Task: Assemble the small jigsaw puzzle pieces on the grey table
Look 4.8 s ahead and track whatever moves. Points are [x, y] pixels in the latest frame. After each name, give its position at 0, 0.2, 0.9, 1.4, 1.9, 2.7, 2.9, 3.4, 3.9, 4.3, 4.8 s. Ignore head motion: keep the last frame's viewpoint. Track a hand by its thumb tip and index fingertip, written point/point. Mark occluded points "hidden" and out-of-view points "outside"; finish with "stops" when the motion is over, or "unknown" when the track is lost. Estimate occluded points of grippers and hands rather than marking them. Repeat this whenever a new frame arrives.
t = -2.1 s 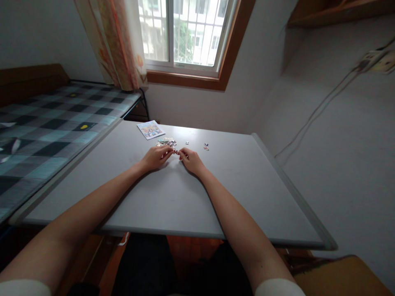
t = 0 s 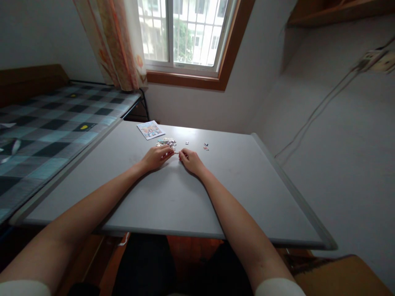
small jigsaw puzzle piece: [177, 153] [177, 153] [177, 154] [177, 154] [177, 153] [196, 151] [200, 150] [209, 149] stops
left hand: [173, 154]/[173, 155] [173, 155]/[173, 155] [173, 156]/[174, 155] [174, 156]/[173, 157] [174, 156]/[173, 158] [173, 156]/[172, 158] [173, 156]/[172, 157] [168, 152]/[167, 144] [170, 153]/[170, 151] stops
right hand: [179, 153]/[179, 159] [180, 154]/[180, 160] [180, 153]/[181, 160] [179, 153]/[178, 158] [178, 153]/[178, 157] [192, 153]/[190, 155] [200, 151]/[200, 153] [186, 154]/[184, 153] [181, 157]/[178, 154] stops

